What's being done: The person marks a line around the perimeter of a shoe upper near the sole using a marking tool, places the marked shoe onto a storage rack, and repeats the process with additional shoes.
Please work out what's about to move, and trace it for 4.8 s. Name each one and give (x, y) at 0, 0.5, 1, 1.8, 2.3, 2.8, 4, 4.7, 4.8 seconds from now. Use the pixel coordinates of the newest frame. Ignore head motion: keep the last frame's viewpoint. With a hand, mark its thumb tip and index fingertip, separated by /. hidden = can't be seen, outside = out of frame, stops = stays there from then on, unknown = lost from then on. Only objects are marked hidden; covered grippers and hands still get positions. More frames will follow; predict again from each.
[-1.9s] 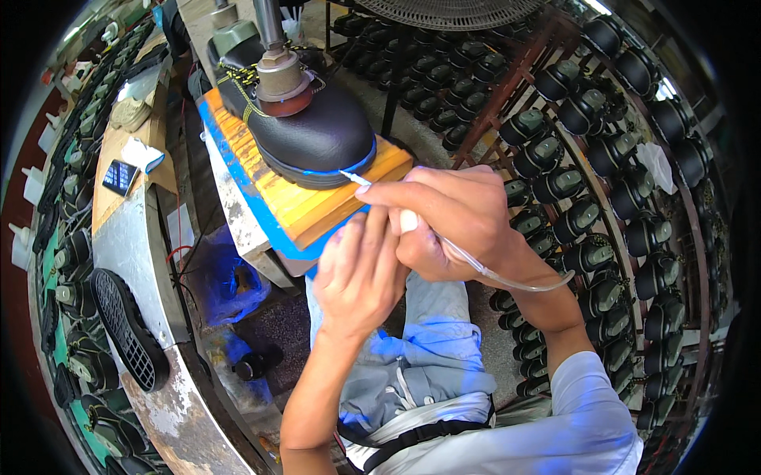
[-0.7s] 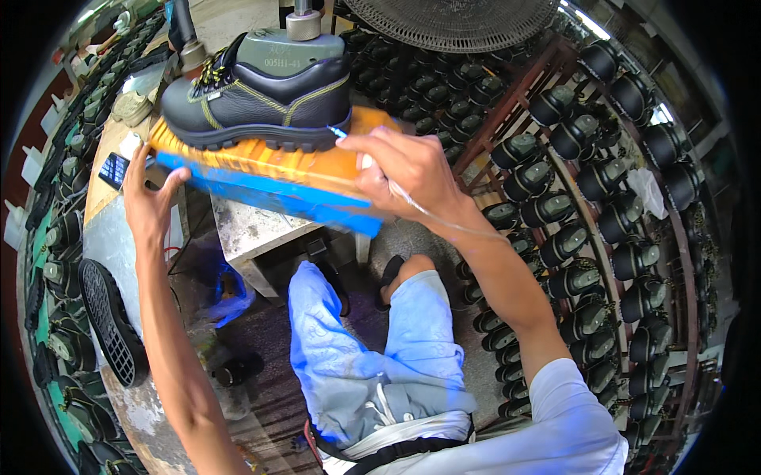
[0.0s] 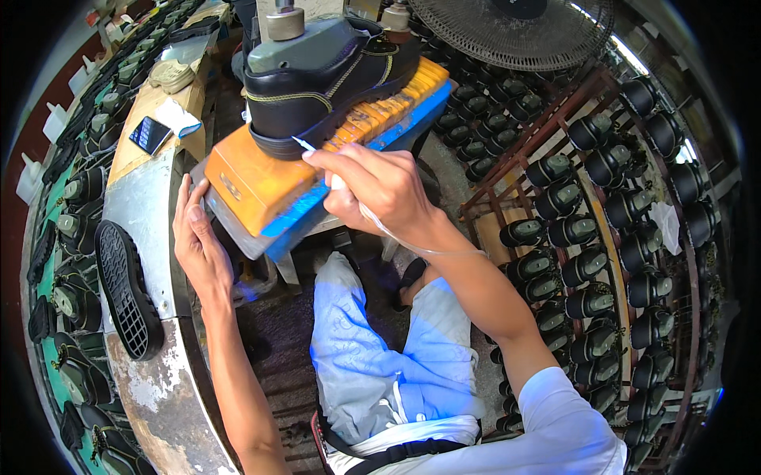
marking pen with clear tube: (333, 176) (363, 139) (461, 143) (376, 319) (534, 133) (439, 257) (444, 298) (376, 310) (363, 329)
orange and blue turntable jig: (312, 172) (332, 157) (330, 153) (344, 154) stops
black rubber sole template: (327, 128) (340, 110) (335, 119) (355, 119) stops
black shoe upper on green last: (323, 83) (328, 79) (329, 86) (363, 81) stops
left hand: (196, 206)/(205, 187) (185, 185)/(195, 166) (175, 156)/(195, 141) (325, 304)/(344, 298) (269, 275)/(263, 267) (336, 239)/(337, 229) (412, 313)/(389, 266) (328, 325)/(333, 325) (312, 335)/(316, 331)
right hand: (336, 181)/(322, 157) (369, 143)/(356, 121) (460, 143)/(448, 123) (407, 328)/(390, 325) (596, 129)/(547, 97) (417, 263)/(409, 245) (439, 301)/(431, 292) (374, 330)/(361, 327) (371, 341)/(355, 342)

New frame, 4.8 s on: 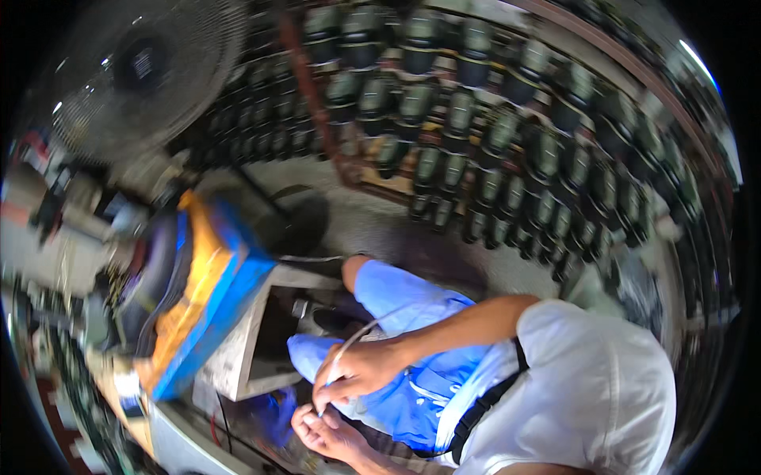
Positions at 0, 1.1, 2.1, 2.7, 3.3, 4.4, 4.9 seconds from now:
marking pen with clear tube: (328, 380) (216, 369) (216, 332) (202, 354) (191, 298) (221, 249) (183, 241)
orange and blue turntable jig: (202, 297) (204, 348) (242, 300) (200, 358) (201, 307) (194, 293) (215, 307)
black rubber sole template: (170, 291) (182, 346) (183, 293) (176, 346) (174, 283) (171, 284) (162, 290)
black shoe upper on green last: (137, 289) (138, 326) (152, 267) (141, 321) (146, 270) (142, 280) (136, 293)
left hand: (305, 411)/(310, 403) (258, 394)/(242, 391) (329, 298)/(316, 286) (231, 420)/(220, 414) (171, 414)/(167, 401) (182, 406)/(169, 400) (157, 324)/(100, 314)
right hand: (325, 393)/(324, 398) (222, 367)/(202, 369) (224, 328)/(198, 332) (203, 351)/(185, 352) (195, 298)/(178, 293) (230, 262)/(198, 256) (188, 316)/(180, 246)

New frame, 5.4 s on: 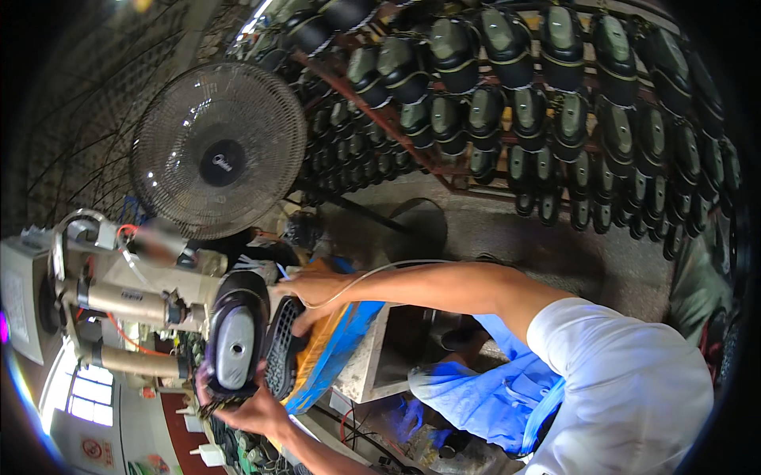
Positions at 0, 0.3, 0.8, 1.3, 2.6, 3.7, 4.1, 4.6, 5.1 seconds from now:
marking pen with clear tube: (287, 277) (403, 238) hidden hidden (351, 236) (295, 284) stops
orange and blue turntable jig: (327, 344) (331, 338) (335, 331) (332, 317) (325, 355) stops
black shoe upper on green last: (238, 335) (333, 289) (447, 215) (456, 181) hidden hidden hidden hidden hidden
black shoe upper on green last: hidden hidden hidden hidden (329, 365) (274, 342) (273, 352) (277, 347) (274, 343)
left hand: (263, 370)/(201, 379) (342, 313)/(341, 289) (363, 277)/(348, 260) (364, 281)/(348, 263) (318, 408)/(251, 404) (292, 392)/(248, 374) (276, 409)/(251, 383) (271, 388)/(255, 381) (256, 393)/(248, 381)
right hand: (297, 336)/(279, 297) (416, 291)/(386, 262) (468, 239)/(474, 244) (471, 203)/(469, 212) (332, 277)/(323, 264) (311, 325)/(288, 303) stops

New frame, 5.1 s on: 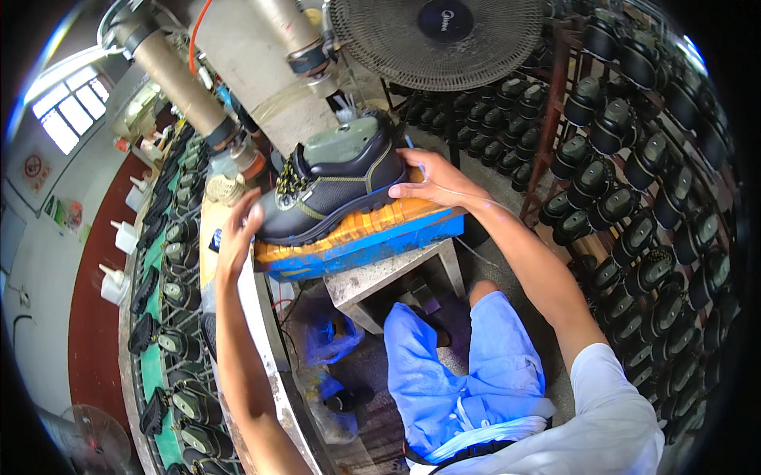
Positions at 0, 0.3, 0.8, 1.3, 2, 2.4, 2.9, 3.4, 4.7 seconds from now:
marking pen with clear tube: (414, 152) (408, 153) (411, 164) (412, 160) (490, 239) (430, 282) (427, 286) (343, 268) (355, 272)
orange and blue turntable jig: (360, 233) (360, 233) (360, 233) (360, 233) (370, 255) (374, 252) (375, 275) (350, 250) (345, 249)
black rubber sole template: (342, 216) (342, 216) (342, 216) (342, 216) (357, 256) (368, 238) (370, 262) (336, 231) (339, 229)
black shoe upper on green last: (331, 182) (324, 184) (324, 187) (325, 186) (333, 220) (363, 205) (357, 223) (317, 211) (321, 191)
left hand: (260, 211)/(256, 193) (269, 238)/(252, 197) (272, 241)/(252, 197) (270, 252)/(252, 198) (339, 294)/(296, 276) (470, 275)/(460, 249) (430, 307)/(425, 286) (280, 308)/(264, 298) (280, 312)/(283, 298)
right hand: (386, 197)/(380, 162) (385, 189)/(378, 160) (384, 180)/(385, 169) (383, 178)/(387, 168) (492, 249)/(471, 234) (437, 290)/(424, 273) (433, 284)/(415, 275) (349, 267)/(334, 259) (358, 270)/(342, 262)

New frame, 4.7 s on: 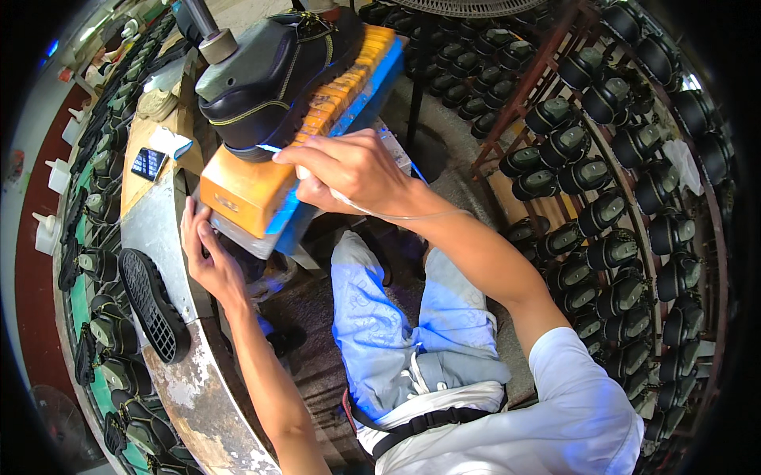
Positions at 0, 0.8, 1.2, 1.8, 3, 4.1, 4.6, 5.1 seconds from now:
marking pen with clear tube: (303, 170) (401, 116) (508, 99) (329, 91) hidden hidden hidden hidden
orange and blue turntable jig: (291, 154) (308, 142) (301, 144) (343, 168) (326, 141) (336, 137) (320, 146) (314, 148)
black rubber sole template: (289, 125) (307, 108) (292, 117) hidden (315, 97) stops
black shoe upper on green last: (276, 77) (299, 75) (281, 82) (301, 91) (536, 233) (558, 206) stops
black shoe upper on green last: hidden hidden hidden (567, 273) (567, 273) (553, 288) (565, 254) (550, 245)
left hand: (203, 223)/(210, 207) (181, 181)/(193, 164) (179, 163)/(180, 150) (264, 145)/(229, 124) (436, 110)/(438, 92) (428, 106)/(429, 98) (440, 101)/(436, 94) (440, 106)/(437, 98)
right hand: (307, 168)/(288, 154) (404, 117)/(396, 102) (493, 90)/(481, 78) (278, 158)/(316, 96) (499, 264)/(483, 258) (535, 299)/(528, 293) (550, 259)/(539, 257) (534, 248)/(526, 251)

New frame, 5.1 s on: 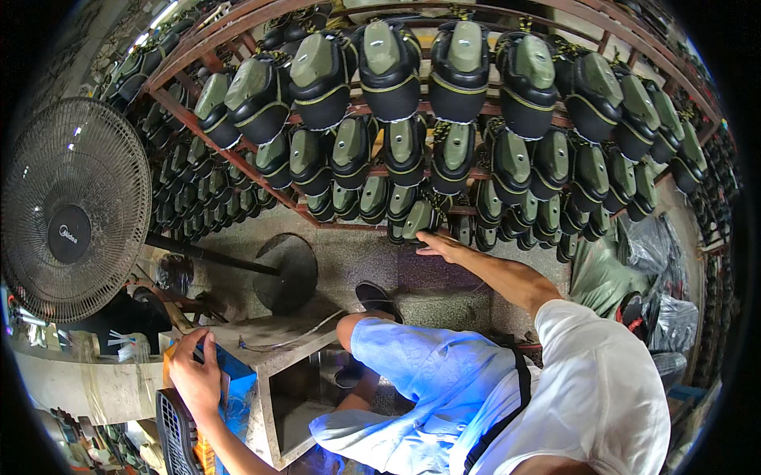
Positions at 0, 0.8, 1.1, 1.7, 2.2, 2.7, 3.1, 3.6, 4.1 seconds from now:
marking pen with clear tube: hidden hidden (190, 366) (172, 364) (164, 363) (165, 364) (157, 362) stops
black shoe upper on green last: hidden (352, 325) (239, 465) (163, 444) (165, 432) (169, 440) (172, 435) (164, 437) (163, 435)
left hand: (208, 336)/(202, 331) (304, 364)/(294, 318) outside outside outside/(152, 467) outside outside/(164, 471) outside/(156, 472) outside/(157, 471)
right hand: (415, 231)/(418, 231) (456, 330)/(418, 306) (202, 398)/(192, 384) (194, 404)/(159, 377) (192, 406)/(157, 378) (192, 401)/(162, 381) (193, 398)/(163, 377) (190, 403)/(162, 386) (169, 397)/(162, 381)

